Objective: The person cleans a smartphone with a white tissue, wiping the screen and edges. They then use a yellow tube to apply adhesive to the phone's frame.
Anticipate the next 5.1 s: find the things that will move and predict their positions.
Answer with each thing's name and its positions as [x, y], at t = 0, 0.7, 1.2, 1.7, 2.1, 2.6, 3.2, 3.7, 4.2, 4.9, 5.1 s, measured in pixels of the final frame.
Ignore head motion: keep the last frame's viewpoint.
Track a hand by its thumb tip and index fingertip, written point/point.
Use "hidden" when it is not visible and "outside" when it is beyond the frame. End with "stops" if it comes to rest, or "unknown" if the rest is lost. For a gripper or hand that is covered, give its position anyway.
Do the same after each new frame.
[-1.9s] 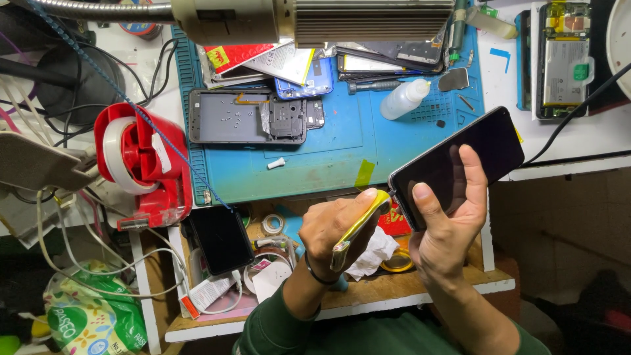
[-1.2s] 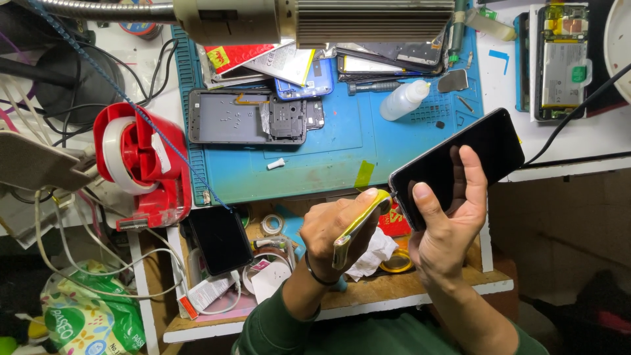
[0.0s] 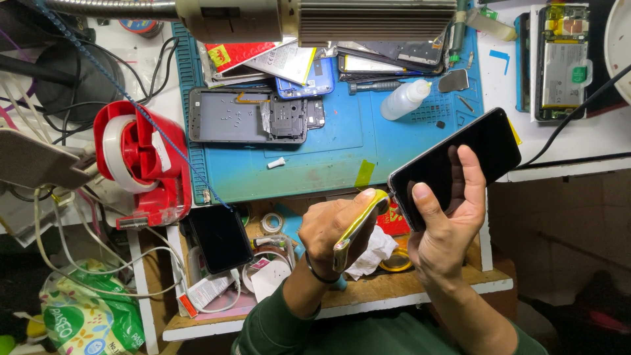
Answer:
black smartphone with silver frame: [455, 168] [454, 169] [453, 170] [451, 172] [445, 173] [437, 173] [385, 236] [382, 235] [440, 210] [514, 142] [503, 145]
yellow adhesive tube: [360, 226] [355, 224] [353, 224] [325, 216] [349, 232] [332, 225] [341, 190] [346, 181] [352, 172] [336, 179] [341, 193]
left hand: [373, 207]/[377, 196] [370, 208]/[373, 194] [370, 206]/[371, 195] [344, 206]/[344, 190] [371, 216]/[369, 201] [356, 214]/[356, 198] [357, 194]/[418, 202] [387, 211]/[420, 221] [358, 177]/[403, 187] [353, 179]/[361, 156] [366, 193]/[370, 163]
right hand: [420, 184]/[466, 151] [420, 186]/[464, 153] [419, 187]/[463, 154] [424, 190]/[463, 156] [425, 188]/[456, 151] [425, 200]/[445, 153] [378, 304]/[374, 240] [374, 294]/[367, 238] [424, 293]/[435, 209] [503, 164]/[528, 110] [488, 165]/[515, 115]

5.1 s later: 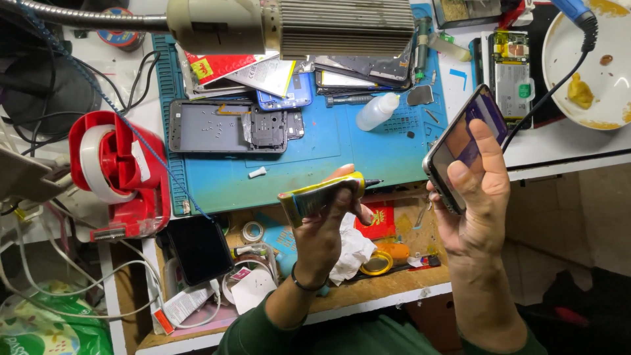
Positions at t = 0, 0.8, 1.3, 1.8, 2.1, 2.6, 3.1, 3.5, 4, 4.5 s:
black smartphone with silver frame: [464, 149] [451, 149] stops
yellow adhesive tube: [323, 196] [379, 216] [380, 210] stops
left hand: [347, 195]/[349, 167] [401, 205]/[397, 174] [399, 198]/[397, 170] [398, 197]/[397, 168] [393, 193]/[397, 168] [392, 194]/[395, 168] [393, 199]/[396, 168] stops
right hand: [453, 166]/[473, 123] [438, 159]/[460, 122] [437, 159]/[461, 123] [437, 160]/[461, 124] stops

